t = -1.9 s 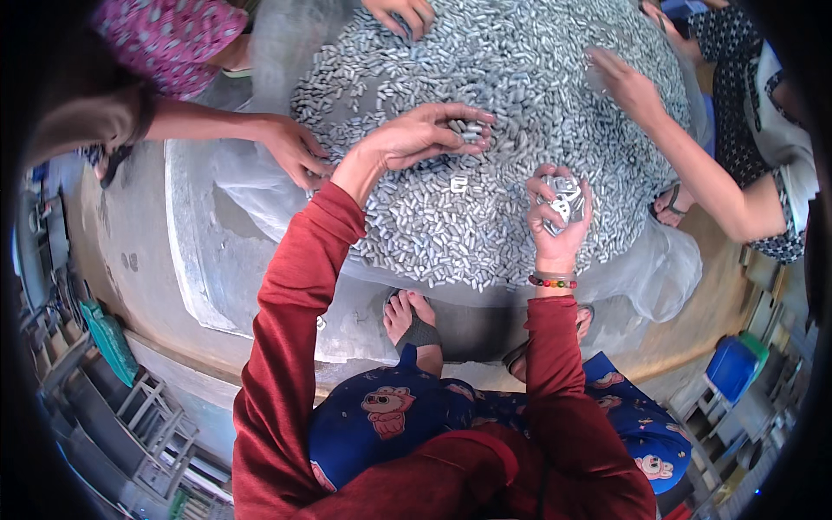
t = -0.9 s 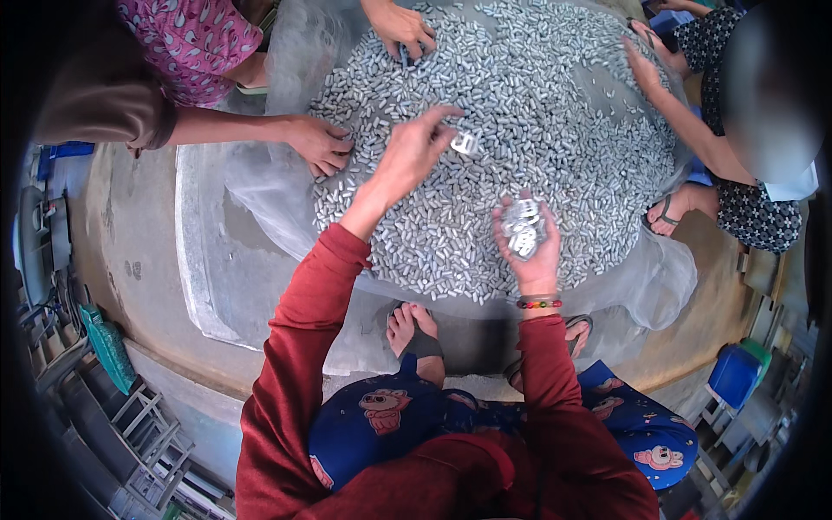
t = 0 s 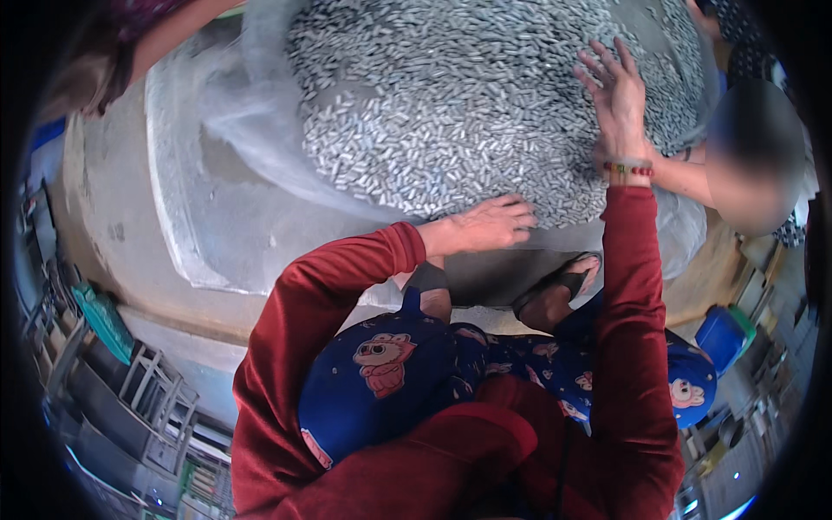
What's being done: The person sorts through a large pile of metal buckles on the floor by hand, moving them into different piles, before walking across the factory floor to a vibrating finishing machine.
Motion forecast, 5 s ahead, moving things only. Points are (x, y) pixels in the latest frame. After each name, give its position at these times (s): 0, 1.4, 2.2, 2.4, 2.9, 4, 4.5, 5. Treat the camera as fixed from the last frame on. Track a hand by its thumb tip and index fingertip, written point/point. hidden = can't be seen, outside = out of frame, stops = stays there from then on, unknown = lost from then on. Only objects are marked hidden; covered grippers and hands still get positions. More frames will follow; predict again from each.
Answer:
silver metal buckle: hidden (502, 169) (414, 125) (378, 137) hidden hidden hidden hidden
silver metal buckle: (307, 280) (307, 280) (307, 280) (307, 280) (307, 280) (307, 280) (307, 280) (327, 277)
left hand: (512, 236)/(524, 232) (490, 148)/(503, 147) (414, 135)/(414, 118) (366, 125)/(371, 120) (413, 195)/(408, 171) (562, 103)/(570, 65) (290, 200)/(273, 178) (325, 263)/(311, 256)
right hand: (606, 55)/(614, 41) (561, 81)/(548, 52) (535, 37)/(574, 48) outside (488, 178)/(466, 153) (565, 80)/(527, 59) unknown

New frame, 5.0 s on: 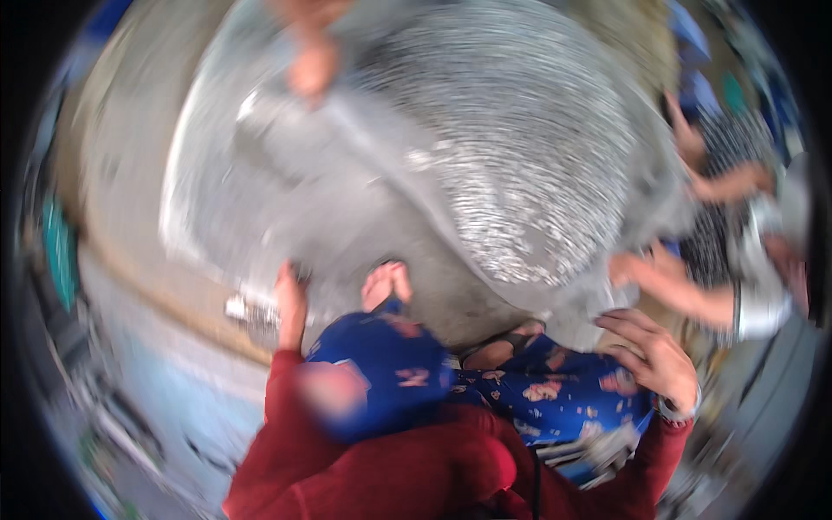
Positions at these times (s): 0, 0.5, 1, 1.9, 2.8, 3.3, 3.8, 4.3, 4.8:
silver metal buckle: (299, 288) (341, 287) (415, 285) hidden hidden hidden (120, 461) hidden hidden
left hand: (308, 274)/(298, 263) (402, 225)/(420, 187) (574, 221)/(547, 244) unknown
right hand: (619, 346)/(608, 316) (572, 346)/(566, 326) (583, 355)/(577, 328) unknown

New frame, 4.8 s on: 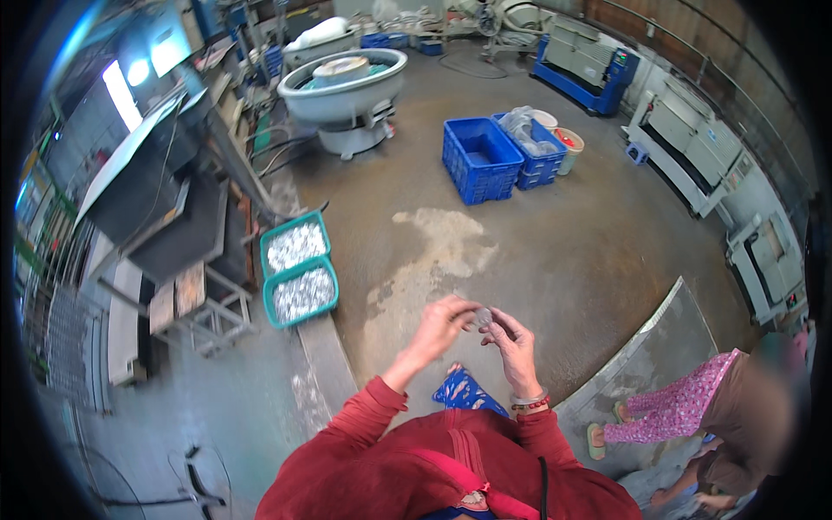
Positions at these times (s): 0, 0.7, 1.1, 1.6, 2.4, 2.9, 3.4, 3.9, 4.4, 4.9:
silver metal buckle: (482, 317) (506, 160) (571, 197) (629, 158) hidden hidden hidden hidden (592, 69) hidden
left hand: (469, 317)/(476, 307) (385, 187)/(383, 186) (497, 117)/(500, 120) (557, 91)/(568, 100) (607, 107)/(606, 108) (601, 95)/(598, 95) (593, 80)/(590, 79) (590, 64)/(588, 64) (551, 67)/(550, 69) (568, 45)/(567, 46)
right hand: (493, 324)/(489, 314) (515, 161)/(509, 160) (582, 193)/(576, 193) (646, 160)/(639, 151) (639, 222)/(634, 233) (662, 158)/(661, 167) (640, 139)/(639, 140) (633, 130)/(632, 130) (593, 68)/(592, 69) (603, 52)/(602, 53)

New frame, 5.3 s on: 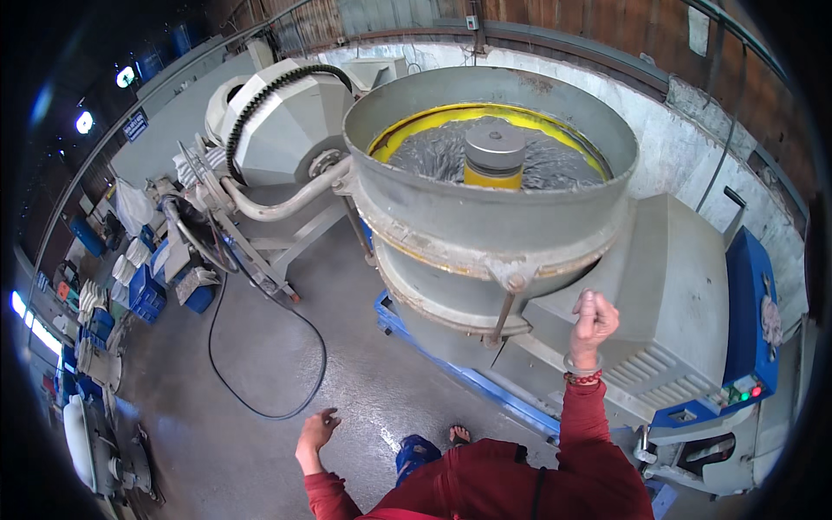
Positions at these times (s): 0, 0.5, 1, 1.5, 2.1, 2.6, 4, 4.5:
left hand: (342, 422)/(337, 413) (308, 301)/(306, 303) (359, 264)/(365, 272) (362, 260)/(366, 270) (323, 287)/(331, 295) (334, 503)/(338, 506) (213, 512)/(216, 511) (126, 454)/(128, 455)
right hand: (592, 293)/(585, 314) (557, 156)/(574, 143) (597, 165)/(607, 162) (590, 162)/(594, 161) (536, 117)/(543, 120) (435, 181)/(442, 172) (100, 363)/(103, 368) (170, 342)/(179, 344)

